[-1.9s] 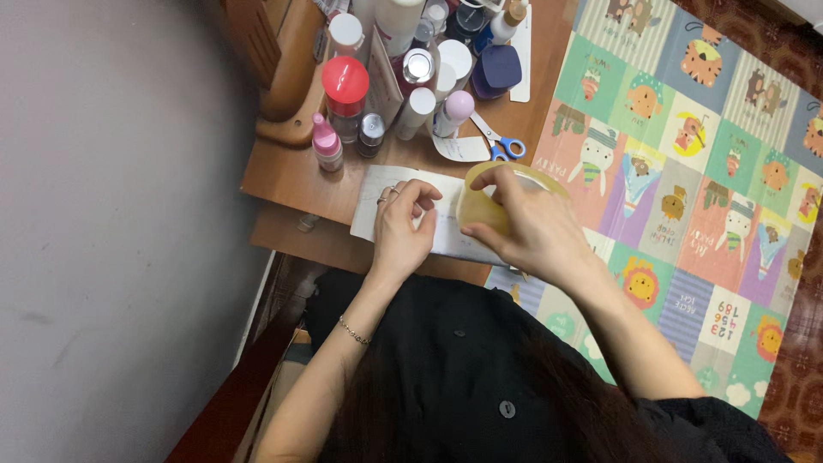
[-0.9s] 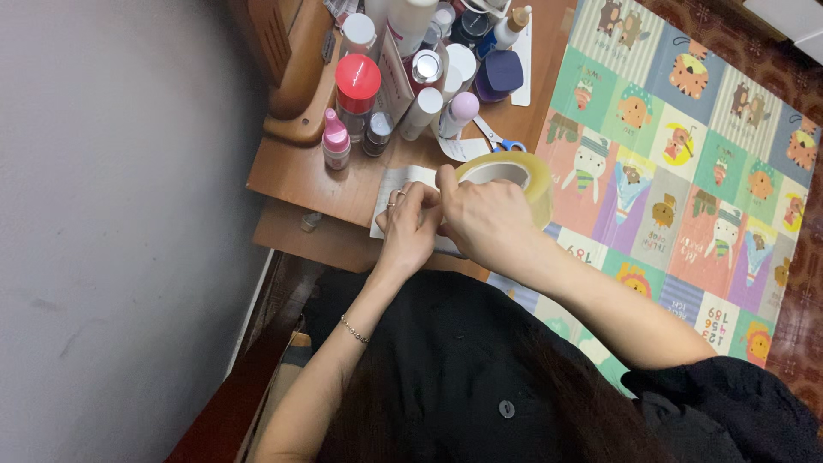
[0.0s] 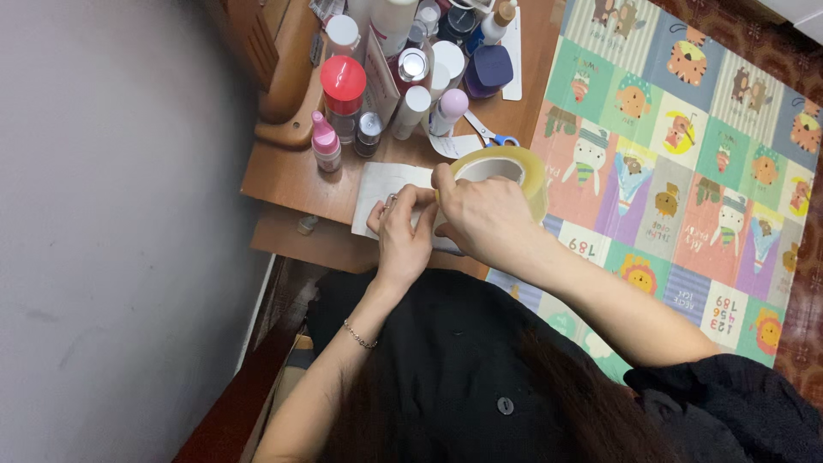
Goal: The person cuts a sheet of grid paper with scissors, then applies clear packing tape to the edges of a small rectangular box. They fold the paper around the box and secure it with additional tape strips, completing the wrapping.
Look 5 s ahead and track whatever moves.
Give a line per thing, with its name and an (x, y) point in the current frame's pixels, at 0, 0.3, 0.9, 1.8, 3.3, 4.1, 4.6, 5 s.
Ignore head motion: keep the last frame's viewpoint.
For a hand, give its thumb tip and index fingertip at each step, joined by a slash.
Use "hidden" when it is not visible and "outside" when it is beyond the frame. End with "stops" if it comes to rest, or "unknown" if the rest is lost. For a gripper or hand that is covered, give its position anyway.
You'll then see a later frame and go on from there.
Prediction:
roll of clear packing tape: (494, 186) (493, 188) (586, 167) (536, 196) (522, 212) (506, 206) (512, 208) (530, 200)
small box wrapped in grid paper: (432, 211) (433, 211) (455, 218) (454, 212) (449, 209) stops
left hand: (433, 206)/(432, 199) (434, 207)/(431, 202) (390, 197)/(385, 199) (411, 200)/(404, 199) (422, 207)/(431, 194) (454, 207)/(452, 188) (450, 211)/(446, 205) (446, 209)/(443, 208)
right hand: (449, 227)/(449, 181) (447, 231)/(453, 185) (510, 193)/(528, 139) (494, 214)/(523, 162) (483, 221)/(509, 175) (470, 240)/(477, 185) (464, 252)/(476, 200) (467, 234)/(497, 196)

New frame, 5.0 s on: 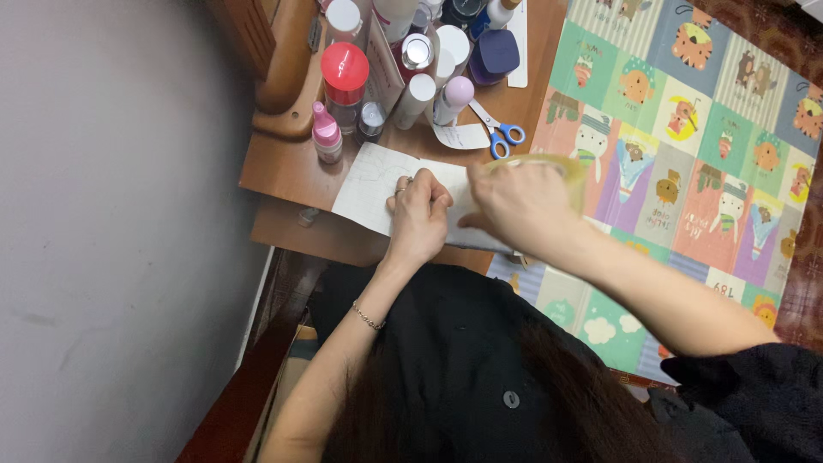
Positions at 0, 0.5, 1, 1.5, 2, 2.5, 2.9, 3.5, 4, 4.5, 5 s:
roll of clear packing tape: (530, 190) (534, 190) (538, 187) (558, 198) (536, 182) (534, 177) (524, 174) (521, 176) (520, 176) (516, 178) (513, 177)
left hand: (443, 199)/(440, 198) (445, 196)/(435, 195) (437, 193)/(424, 168) (430, 215)/(430, 171) (446, 215)/(425, 163) (441, 214)/(418, 163) (440, 212)/(419, 163) (443, 211)/(423, 161) (445, 211)/(438, 159) (435, 183)/(435, 159) (437, 187)/(432, 143)
right hand: (465, 225)/(496, 186) (472, 187)/(490, 174) (479, 186)/(484, 178) (498, 180)/(500, 177) (473, 169)/(481, 164) (470, 164)/(479, 156) (461, 162)/(471, 156) (460, 160)/(473, 157) (458, 160)/(472, 165) (459, 164)/(468, 160) (457, 169)/(477, 156)

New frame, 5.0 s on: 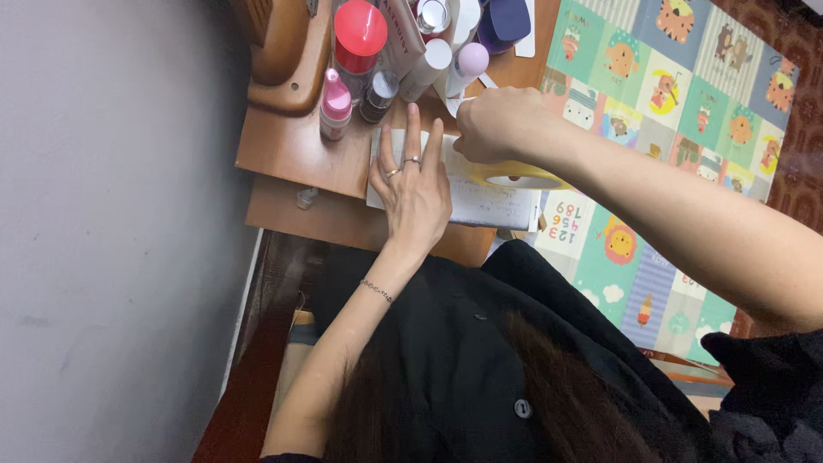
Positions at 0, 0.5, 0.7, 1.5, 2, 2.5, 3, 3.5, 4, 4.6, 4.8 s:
roll of clear packing tape: (518, 159) (514, 158) (510, 159) (504, 161) (511, 160) (515, 169) (515, 156) (506, 155) (495, 133) (477, 110) (484, 113)
left hand: (439, 170)/(436, 123) (436, 168)/(446, 128) (441, 164)/(449, 116) (434, 164)/(441, 95) (434, 165)/(438, 118) (432, 173)/(435, 127) (440, 168)/(429, 115) (414, 148)/(404, 139) (416, 147)/(432, 132) (415, 156)/(428, 132) (419, 157)/(426, 136)
right hand: (460, 150)/(480, 136) (464, 155)/(475, 139) (462, 153)/(475, 139) (460, 150)/(477, 140) (457, 158)/(500, 129) (507, 149)/(537, 159) (483, 145)/(519, 135) (480, 147)/(517, 139) (467, 113)/(489, 105) (453, 70)/(482, 91) (446, 85)/(475, 74)

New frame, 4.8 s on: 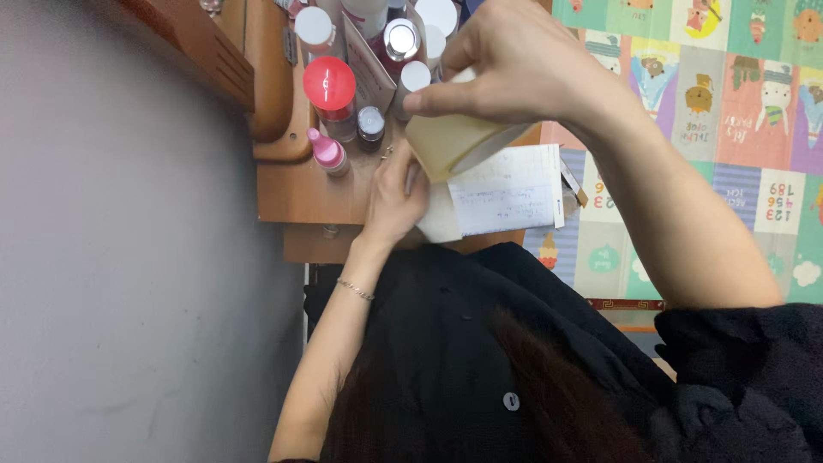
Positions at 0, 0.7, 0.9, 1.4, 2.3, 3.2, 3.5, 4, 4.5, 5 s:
roll of clear packing tape: (468, 126) (511, 151) (513, 147) (511, 149) (510, 151) (507, 151) (508, 151) (509, 149) (534, 147) (531, 147)
small box wrapped in grid paper: (480, 193) (465, 191) (467, 189) (464, 189) (466, 191) (464, 189) (460, 189) (463, 189) (478, 199) (478, 199)
left hand: (422, 169)/(424, 147) (423, 160)/(416, 153) (420, 160)/(413, 152) (417, 157)/(413, 154) (412, 161)/(410, 152) (436, 185)/(446, 155) (431, 184)/(447, 147) (439, 181)/(454, 144) (514, 183)/(522, 88) (511, 183)/(524, 115)
right hand: (419, 111)/(453, 84) (481, 126)/(514, 124) (487, 125)/(523, 128) (488, 123)/(522, 133) (486, 127)/(518, 137) (485, 125)/(514, 133) (485, 124)/(520, 135) (484, 123)/(512, 129) (580, 32)/(562, 53) (515, 113)/(525, 90)

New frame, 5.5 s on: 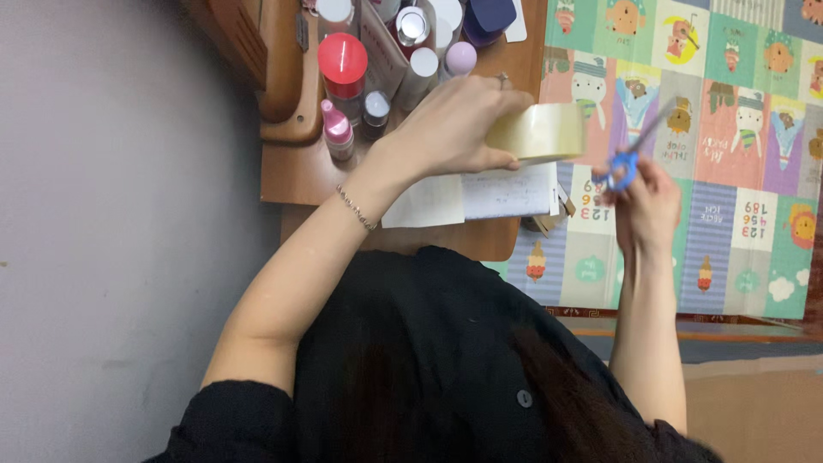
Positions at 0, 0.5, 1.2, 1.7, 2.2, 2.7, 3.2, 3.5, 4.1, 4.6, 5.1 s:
roll of clear packing tape: (534, 132) (546, 138) (543, 140) (542, 140) (544, 136) (545, 134) (562, 96) (582, 46) (554, 78) (582, 111) (615, 123)
blue-handled scissors: (633, 154) (495, 241) (483, 214) (484, 211) (476, 205) (480, 201) (504, 215) (590, 140) (536, 113) stops
left hand: (512, 168)/(526, 103) (521, 169)/(530, 113) (518, 165)/(525, 114) (516, 164)/(524, 112) (523, 156)/(523, 111) (527, 152)/(520, 110) (550, 111)/(534, 73) (552, 76)/(543, 4) (526, 124)/(521, 39) (528, 147)/(535, 68) (418, 196)/(428, 177)
right hand: (621, 166)/(621, 154) (478, 264)/(507, 252) (473, 233)/(496, 219) (469, 221)/(492, 223) (459, 211)/(490, 209) (472, 206)/(492, 197) (485, 228)/(512, 210) (549, 156)/(576, 130) (498, 84)/(502, 59) (570, 151)/(615, 95) (622, 154)/(653, 102)

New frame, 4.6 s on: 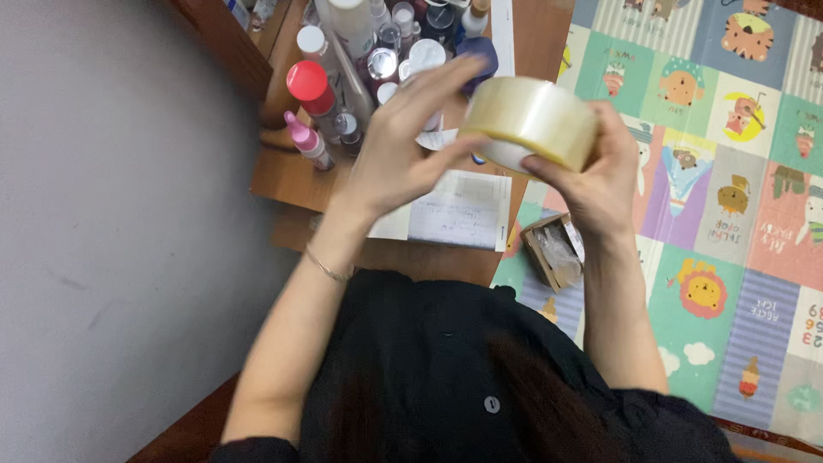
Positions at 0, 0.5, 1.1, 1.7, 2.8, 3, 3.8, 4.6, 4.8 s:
roll of clear packing tape: (530, 127) (561, 138) (555, 138) (552, 160) (513, 205) (510, 213) (485, 210) (476, 211) (475, 211)
small box wrapped in grid paper: (432, 206) (432, 206) (432, 206) (432, 206) (432, 206) (432, 206) (432, 206) (401, 195) (400, 195)
left hand: (468, 146)/(463, 84) (417, 209)/(426, 193) (444, 222)/(447, 183) (466, 154)/(475, 153) (404, 174)/(400, 179) (405, 194)/(403, 198) (409, 211)/(403, 217) (418, 214)/(403, 217) (424, 212)/(396, 204)
right hand: (520, 159)/(560, 116) (565, 162)/(599, 123) (568, 164)/(590, 120) (583, 208)/(593, 148) (511, 249)/(536, 191) (502, 252)/(521, 197) (476, 243)/(490, 196) (467, 244)/(479, 193) (465, 243)/(476, 191)

